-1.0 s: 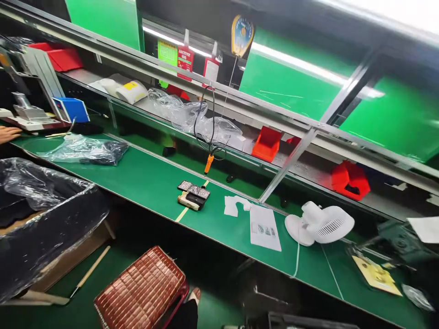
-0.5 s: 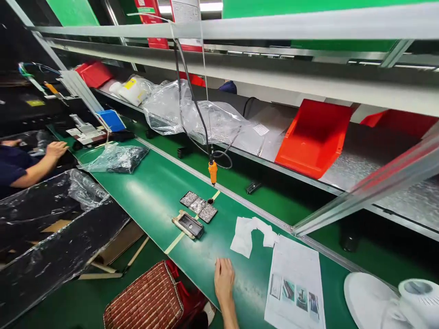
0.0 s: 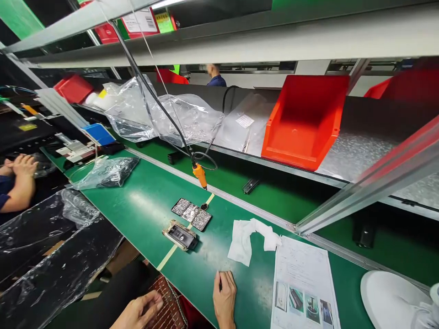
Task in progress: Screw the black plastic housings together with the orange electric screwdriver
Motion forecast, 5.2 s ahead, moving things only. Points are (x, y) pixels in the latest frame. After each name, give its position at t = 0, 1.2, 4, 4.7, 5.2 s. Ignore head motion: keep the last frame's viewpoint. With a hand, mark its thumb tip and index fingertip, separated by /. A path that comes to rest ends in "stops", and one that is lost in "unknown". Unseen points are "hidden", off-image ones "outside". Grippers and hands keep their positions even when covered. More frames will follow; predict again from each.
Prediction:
left hand: (166, 292)/(157, 308) (178, 230)/(180, 234) unknown

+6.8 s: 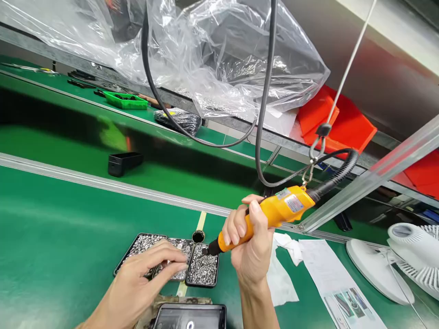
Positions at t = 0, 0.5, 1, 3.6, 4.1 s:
orange electric screwdriver: (264, 217) (246, 225) (234, 226) (225, 202) (231, 259)
black plastic housing: (191, 319) (191, 319) (191, 319) (190, 322) (180, 323)
left hand: (183, 260)/(184, 264) (177, 277)/(176, 263) (173, 275)/(182, 262) outside/(177, 299) outside/(177, 295)
right hand: (252, 199)/(247, 204) (223, 213)/(215, 221) (203, 219)/(199, 229) (206, 193)/(212, 201) (230, 247)/(216, 257)

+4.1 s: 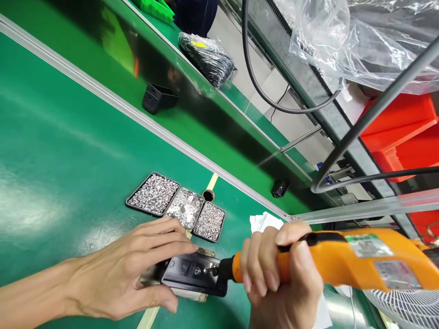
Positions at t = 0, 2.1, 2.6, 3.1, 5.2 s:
orange electric screwdriver: (329, 260) (252, 146) stops
black plastic housing: (195, 272) (201, 222) (197, 211) (196, 211) (219, 135)
white wiping cloth: (264, 224) (259, 239) (184, 236) (192, 237) (260, 225)
left hand: (182, 299)/(196, 248) (197, 200)/(203, 206) (174, 207)/(181, 203) (170, 210)/(175, 201) (163, 87)/(165, 90)
right hand: (296, 235)/(286, 243) (257, 241)/(254, 239) (196, 236)/(192, 224) (196, 238)/(193, 225) (256, 232)/(257, 223)

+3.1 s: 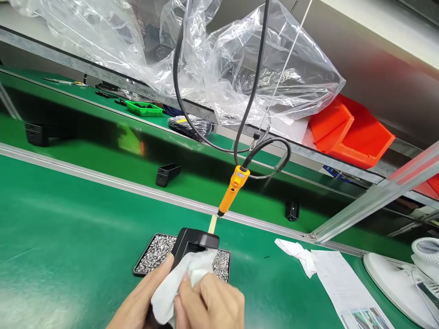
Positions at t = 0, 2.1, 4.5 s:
black plastic housing: (189, 259) (205, 186) (205, 186)
black plastic housing: (168, 174) (157, 171) (145, 243)
white wiping cloth: (180, 283) (265, 256) (268, 267)
left hand: (168, 265)/(175, 256) (155, 166)/(157, 166) (145, 227)/(171, 223)
right hand: (188, 285)/(184, 273) (266, 266)/(264, 255) (208, 309)/(198, 309)

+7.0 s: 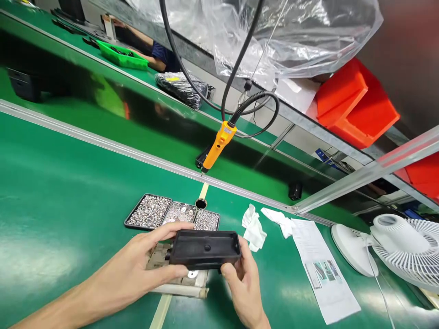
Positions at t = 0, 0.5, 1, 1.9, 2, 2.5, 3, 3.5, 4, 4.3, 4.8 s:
black plastic housing: (204, 249) (194, 269) (192, 271) (194, 268) (193, 268) (195, 271) (193, 267) (195, 267) stops
small metal washer: hidden hidden hidden hidden hidden hidden hidden hidden hidden (182, 215) (186, 269)
left hand: (185, 265)/(189, 227) (164, 278)/(179, 240) (163, 278)/(182, 245) (172, 277)/(189, 245) (172, 276)/(187, 246) (175, 282)/(189, 250) (169, 280)/(186, 249) (186, 220)/(185, 219) (183, 215)/(180, 216) (183, 215)/(180, 216) (182, 262)/(183, 274)
right hand: (225, 261)/(228, 235) (212, 294)/(217, 259) (210, 311)/(214, 260) (216, 290)/(214, 259) (216, 289)/(214, 258) (212, 295)/(216, 258) (202, 295)/(213, 253) (203, 290)/(211, 252) (205, 290)/(211, 248) stops

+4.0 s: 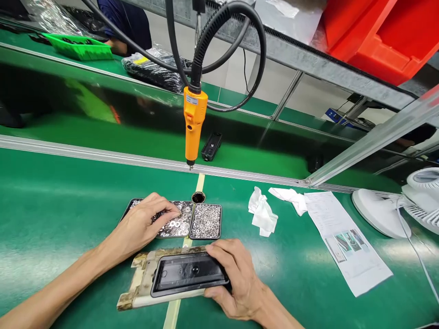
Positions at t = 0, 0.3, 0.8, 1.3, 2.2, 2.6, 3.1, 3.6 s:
orange electric screwdriver: (194, 125) (194, 125) (194, 125) (194, 125) (194, 125) (194, 146) (191, 186) (182, 190)
small metal washer: hidden (178, 214) (182, 277) (194, 270) stops
left hand: (176, 215)/(176, 216) (177, 214)/(176, 215) (175, 273)/(181, 284) (164, 310)/(191, 273) (144, 215)/(144, 218) (151, 217)/(151, 221) (165, 236)/(164, 225) (166, 236)/(166, 229)
right hand: (206, 299)/(209, 249) (206, 296)/(209, 249) (205, 296)/(209, 248) (204, 298)/(209, 247) (202, 183)/(209, 158) (177, 132)/(186, 127) (168, 166)/(165, 181) (151, 170)/(156, 185)

